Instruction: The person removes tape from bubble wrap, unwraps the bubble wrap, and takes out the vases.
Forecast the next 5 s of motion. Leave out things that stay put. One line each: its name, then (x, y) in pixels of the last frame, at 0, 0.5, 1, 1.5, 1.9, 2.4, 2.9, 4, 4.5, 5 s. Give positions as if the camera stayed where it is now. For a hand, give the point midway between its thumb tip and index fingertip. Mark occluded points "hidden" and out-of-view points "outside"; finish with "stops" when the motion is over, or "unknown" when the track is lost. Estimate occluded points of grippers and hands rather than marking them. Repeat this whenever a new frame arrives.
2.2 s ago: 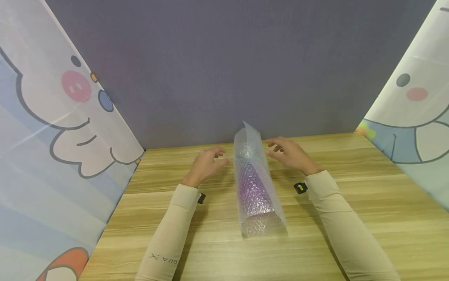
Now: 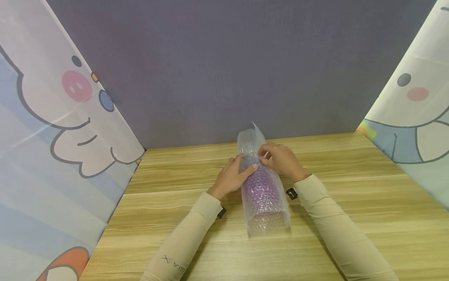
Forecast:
clear bubble wrap sheet: (260, 181) (259, 181) (259, 182) (259, 181) (258, 182) (259, 181) (260, 181) (265, 181) (269, 181) (272, 182)
right hand: (261, 159) (259, 159) (259, 157) (261, 157) (262, 157) (263, 156) (266, 155) (276, 148) (284, 154) (292, 152)

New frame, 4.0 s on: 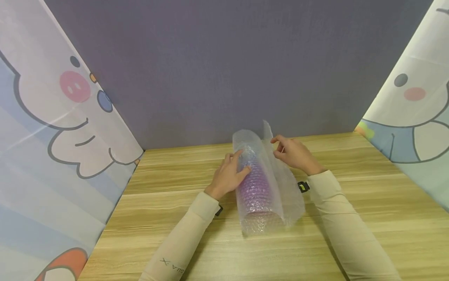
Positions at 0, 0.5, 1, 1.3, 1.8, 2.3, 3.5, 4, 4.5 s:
left hand: (247, 158) (251, 162) (252, 162) (251, 164) (251, 165) (251, 165) (247, 165) (248, 165) (252, 169)
right hand: (275, 148) (283, 154) (290, 152) (291, 147) (281, 156) (277, 169) (277, 176) stops

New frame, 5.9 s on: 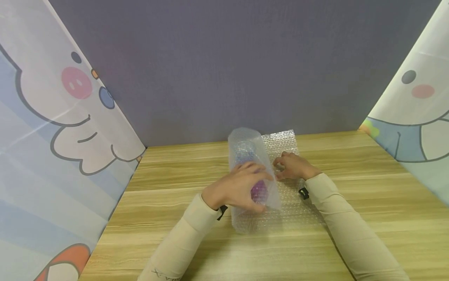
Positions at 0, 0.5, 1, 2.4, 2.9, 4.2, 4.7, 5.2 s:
clear bubble wrap sheet: (270, 181) (269, 181) (267, 181) (265, 182) (263, 182) (260, 182) stops
left hand: (270, 198) (267, 186) (261, 169) (243, 162) (246, 163) (223, 166) (222, 169) (220, 172)

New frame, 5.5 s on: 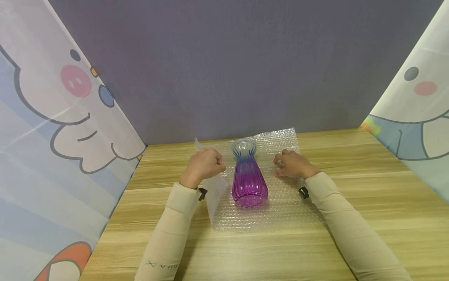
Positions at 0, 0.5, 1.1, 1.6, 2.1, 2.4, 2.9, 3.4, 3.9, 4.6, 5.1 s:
clear bubble wrap sheet: (257, 181) (255, 181) (253, 181) (251, 181) (250, 181) (248, 181) stops
left hand: (219, 171) (215, 178) (210, 179) (200, 176) (190, 171) (186, 172) (179, 177) (176, 178) (183, 167) (211, 174) (222, 176)

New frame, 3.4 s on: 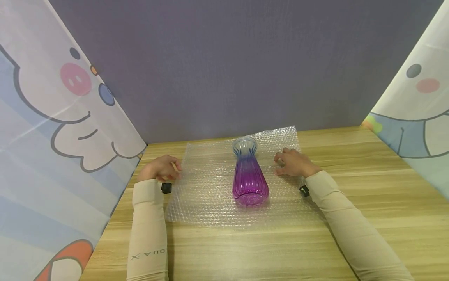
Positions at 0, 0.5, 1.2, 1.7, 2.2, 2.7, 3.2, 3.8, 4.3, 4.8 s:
left hand: (177, 176) (184, 166) (211, 172) (222, 174) stops

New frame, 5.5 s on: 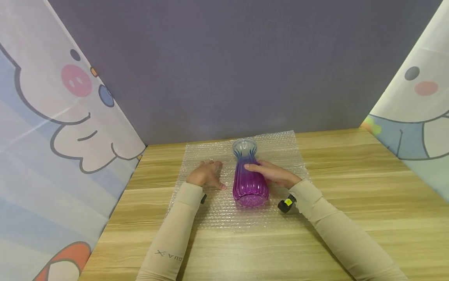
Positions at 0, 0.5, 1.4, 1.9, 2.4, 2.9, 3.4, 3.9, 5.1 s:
purple and blue glass vase: (249, 176) (250, 175) (250, 174) (251, 171) (253, 166) (255, 163) (257, 160) (260, 157) (268, 151)
right hand: (246, 168) (248, 167) (249, 167) (250, 164) (252, 159) (254, 157) (258, 152) (261, 147) (269, 143)

